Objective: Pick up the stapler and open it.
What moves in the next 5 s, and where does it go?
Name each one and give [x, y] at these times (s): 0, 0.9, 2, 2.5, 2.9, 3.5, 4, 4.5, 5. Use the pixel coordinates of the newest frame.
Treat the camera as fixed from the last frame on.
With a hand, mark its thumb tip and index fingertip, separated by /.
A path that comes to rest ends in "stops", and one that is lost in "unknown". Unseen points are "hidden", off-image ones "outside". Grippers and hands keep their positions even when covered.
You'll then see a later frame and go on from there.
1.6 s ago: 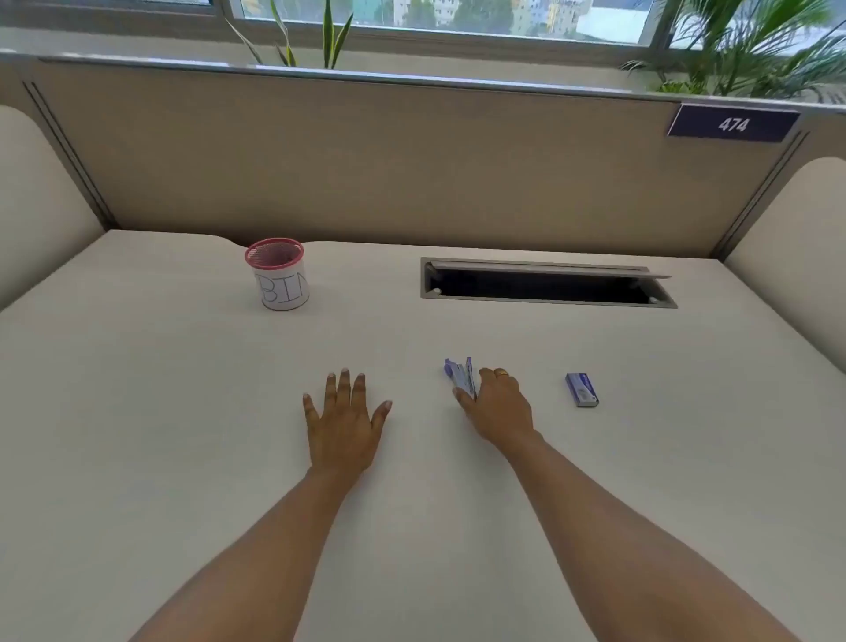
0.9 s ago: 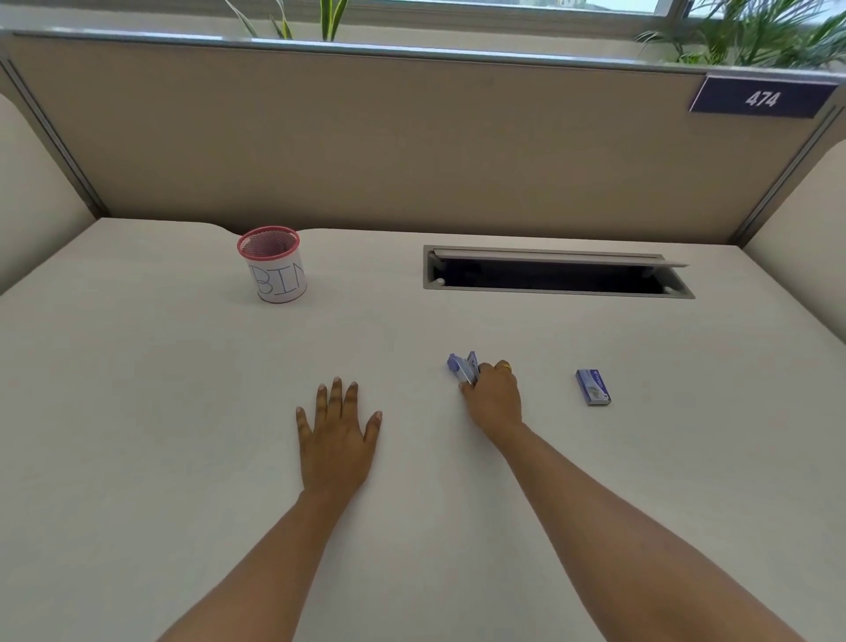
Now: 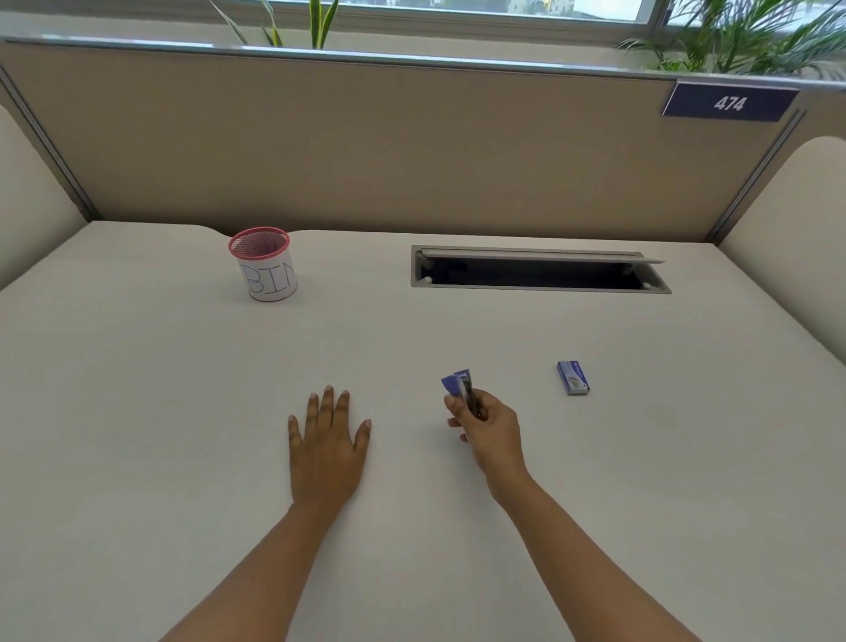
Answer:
right hand: [447, 393]/[449, 394] [444, 392]/[443, 397] [455, 373]/[440, 388] [484, 355]/[449, 370] [486, 359]/[448, 372] [484, 359]/[446, 371] [488, 355]/[444, 365] [471, 359]/[448, 373] [472, 367]/[435, 379]

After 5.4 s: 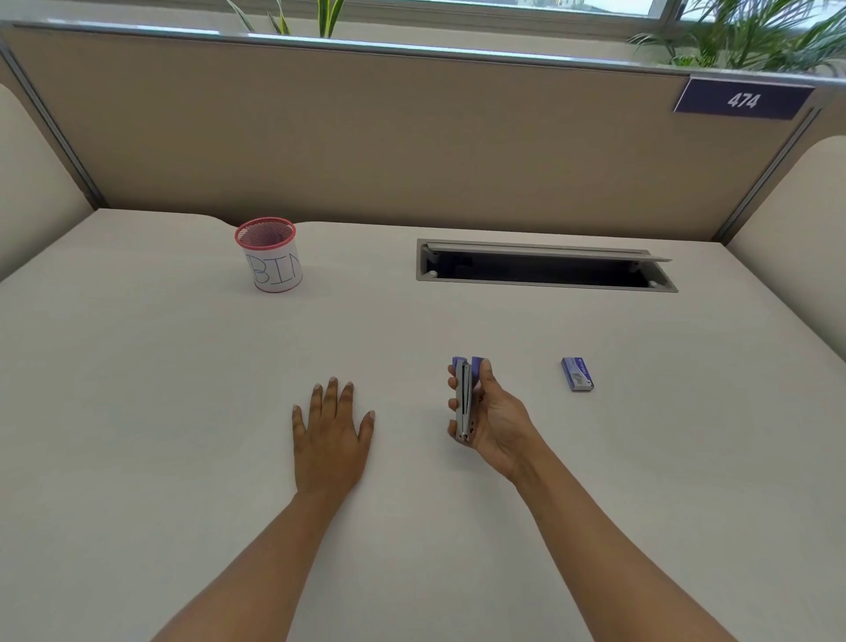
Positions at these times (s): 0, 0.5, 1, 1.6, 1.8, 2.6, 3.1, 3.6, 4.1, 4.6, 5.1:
blue and silver stapler: [465, 397] [473, 401] [464, 410] [444, 404] [434, 409] [439, 404] [418, 404] [415, 392] [418, 374] stops
left hand: [368, 413]/[345, 380] [368, 414]/[344, 381] [372, 411]/[345, 379] [423, 394]/[424, 392] [419, 400]/[422, 394] [425, 396]/[412, 385] [416, 381]/[417, 389] [408, 377]/[402, 378] [411, 365]/[439, 365] [404, 369]/[434, 374] [405, 371]/[434, 379]
right hand: [480, 359]/[445, 370] [480, 361]/[451, 374] [458, 369]/[453, 381] [426, 407]/[443, 379] [421, 416]/[439, 381] [433, 391]/[416, 395] [420, 392]/[418, 383] [409, 404]/[397, 384] [419, 383]/[399, 390] [417, 380]/[415, 406] [418, 382]/[414, 406]

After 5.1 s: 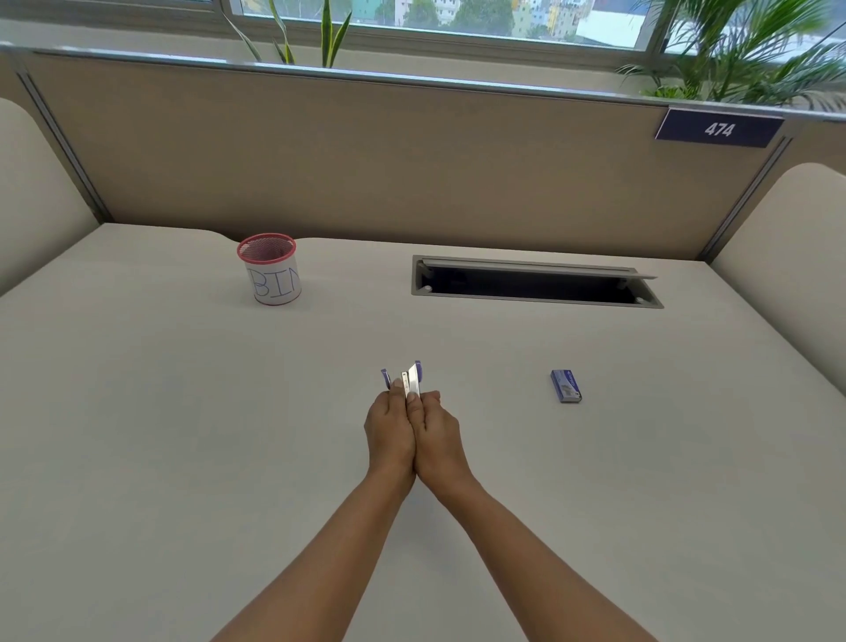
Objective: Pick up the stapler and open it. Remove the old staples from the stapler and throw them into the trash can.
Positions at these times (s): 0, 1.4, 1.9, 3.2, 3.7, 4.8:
blue and silver stapler: [408, 380] [408, 385] [407, 385] [410, 391] [434, 390] [444, 423]
left hand: [399, 380]/[426, 388] [395, 367]/[420, 380] [395, 368]/[419, 383] [377, 365]/[401, 385] [378, 360]/[418, 372] [407, 384]/[433, 380]
right hand: [411, 391]/[407, 414] [416, 388]/[395, 408] [415, 387]/[393, 412] [426, 379]/[405, 395] [462, 364]/[434, 386] [453, 366]/[428, 381]

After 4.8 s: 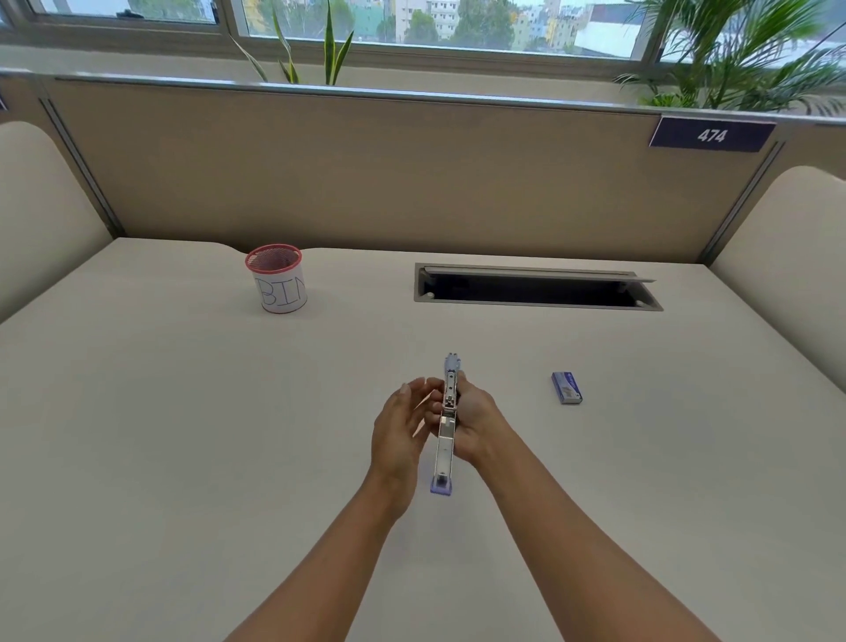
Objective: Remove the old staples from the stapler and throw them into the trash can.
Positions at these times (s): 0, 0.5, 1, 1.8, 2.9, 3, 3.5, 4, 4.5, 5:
blue and silver stapler: [447, 424] [423, 437] [413, 436] [403, 431] [404, 440] [405, 441] [399, 443] [398, 446] [404, 435] [399, 435]
left hand: [410, 386]/[435, 381] [408, 377]/[436, 384] [398, 380]/[420, 388] [387, 379]/[412, 384] [394, 386]/[415, 395] [395, 386]/[415, 397] [391, 386]/[410, 395] [389, 390]/[410, 396] [394, 394]/[419, 397] [385, 397]/[411, 406]
right hand: [455, 368]/[431, 383] [414, 381]/[401, 391] [408, 386]/[398, 401] [393, 394]/[391, 396] [401, 397]/[396, 390] [403, 399]/[398, 391] [394, 412]/[396, 401] [400, 416]/[386, 390] [405, 410]/[405, 404] [401, 418]/[411, 425]

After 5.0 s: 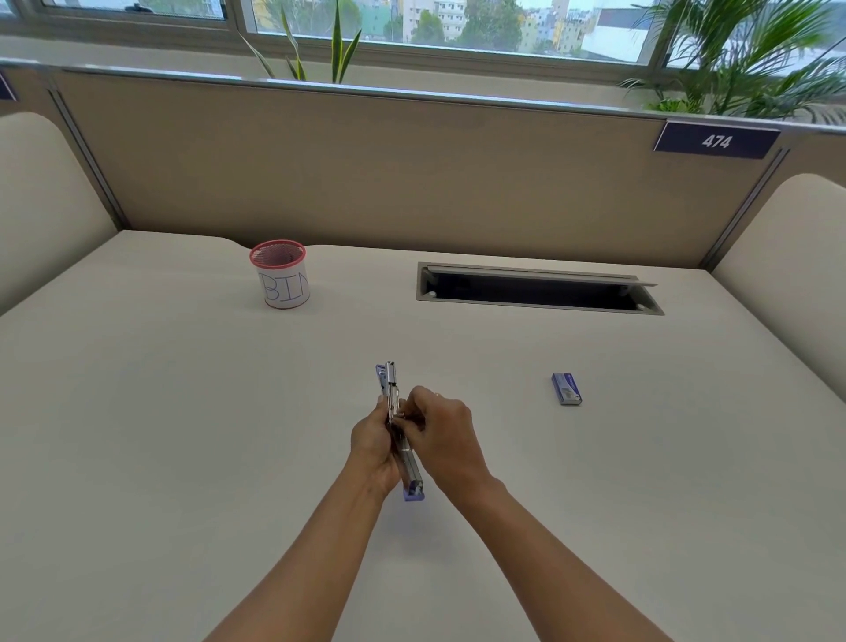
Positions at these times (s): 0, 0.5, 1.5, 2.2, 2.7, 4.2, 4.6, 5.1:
blue and silver stapler: [399, 432] [395, 432] [400, 431] [396, 434] [399, 443] [419, 403] [418, 402] [407, 398]
left hand: [386, 393]/[412, 402] [387, 394]/[415, 403] [398, 386]/[416, 398] [396, 390]/[410, 409] [401, 402]/[417, 418] [418, 402]/[415, 413] [416, 397]/[414, 412] [405, 393]/[404, 400]
right hand: [402, 415]/[411, 422] [389, 420]/[393, 421] [417, 384]/[398, 366] [400, 391]/[402, 373] [402, 407]/[408, 390] [445, 415]/[430, 398] [446, 411]/[429, 396] [450, 408]/[438, 401]

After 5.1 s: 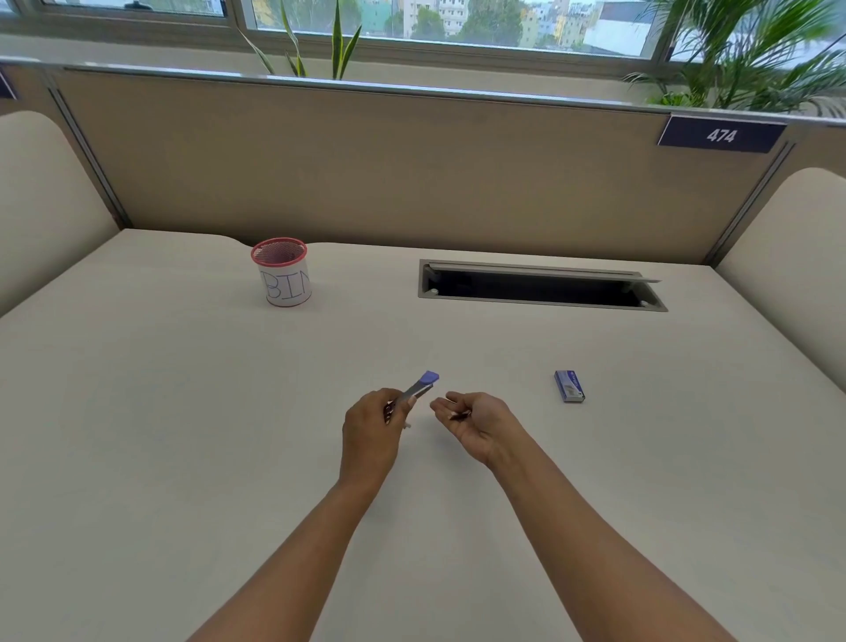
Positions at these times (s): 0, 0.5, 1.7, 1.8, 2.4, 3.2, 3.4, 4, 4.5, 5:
blue and silver stapler: [410, 396] [406, 392] [411, 396] [403, 391] [371, 448] [392, 448] [397, 448] [397, 447] [375, 426] [396, 415]
left hand: [407, 391]/[407, 398] [396, 396]/[397, 400] [405, 399]/[401, 403] [398, 395]/[397, 398] [364, 408]/[381, 413] [383, 407]/[404, 410] [391, 407]/[407, 410] [389, 407]/[409, 409] [360, 401]/[374, 396] [385, 412]/[405, 404]
right hand: [452, 406]/[440, 399] [435, 414]/[416, 406] [447, 401]/[432, 384] [460, 409]/[448, 389] [457, 427]/[463, 420] [429, 406]/[427, 405] [397, 410]/[399, 402] [413, 415]/[411, 412] [399, 462]/[387, 435] [396, 418]/[395, 408]

